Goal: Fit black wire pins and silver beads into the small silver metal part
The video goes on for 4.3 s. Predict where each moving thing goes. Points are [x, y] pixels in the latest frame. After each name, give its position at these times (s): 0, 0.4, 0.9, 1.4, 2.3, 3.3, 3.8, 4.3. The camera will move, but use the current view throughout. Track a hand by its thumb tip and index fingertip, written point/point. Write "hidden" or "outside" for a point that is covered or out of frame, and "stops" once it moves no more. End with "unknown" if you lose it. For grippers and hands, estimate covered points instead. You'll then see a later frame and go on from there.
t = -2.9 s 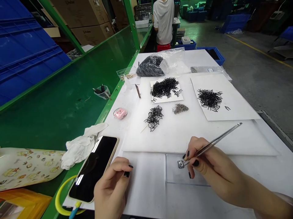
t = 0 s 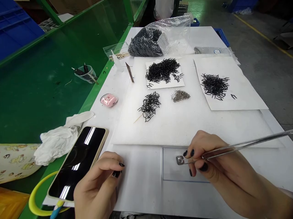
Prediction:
long metal tweezers: [236, 147] [236, 151] [234, 154] [128, 122] [108, 114] stops
left hand: [115, 171]/[115, 172] [114, 171]/[116, 172] [117, 172]/[118, 173] [118, 174]/[120, 172] [119, 173]/[122, 174] [210, 193]/[200, 176] [182, 182]/[187, 191] [176, 164]/[180, 154]
right hand: [198, 161]/[193, 166] [196, 164]/[192, 168] [199, 164]/[195, 162] [131, 103]/[133, 113] [150, 109]/[153, 106] [201, 176]/[200, 184] unknown

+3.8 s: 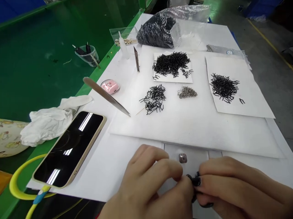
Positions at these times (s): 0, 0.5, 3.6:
left hand: [184, 182]/[189, 192] [176, 162]/[183, 152] [173, 166]/[184, 156]

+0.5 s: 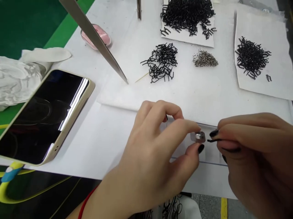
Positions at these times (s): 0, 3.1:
left hand: [189, 141]/[200, 129] [187, 144]/[206, 133]

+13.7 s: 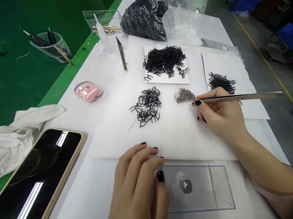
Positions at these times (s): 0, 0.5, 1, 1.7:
long metal tweezers: [236, 98] [241, 102] [240, 203] [236, 204]
right hand: [196, 103]/[200, 103] [201, 109]/[204, 109] [213, 195]/[224, 207] outside/[203, 201]

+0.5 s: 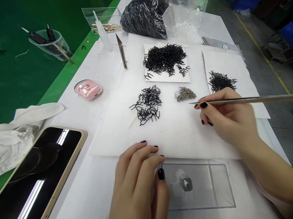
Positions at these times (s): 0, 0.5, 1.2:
long metal tweezers: [243, 100] [241, 201] [236, 201]
right hand: [202, 107]/[205, 108] [213, 193]/[224, 205] outside/[203, 198]

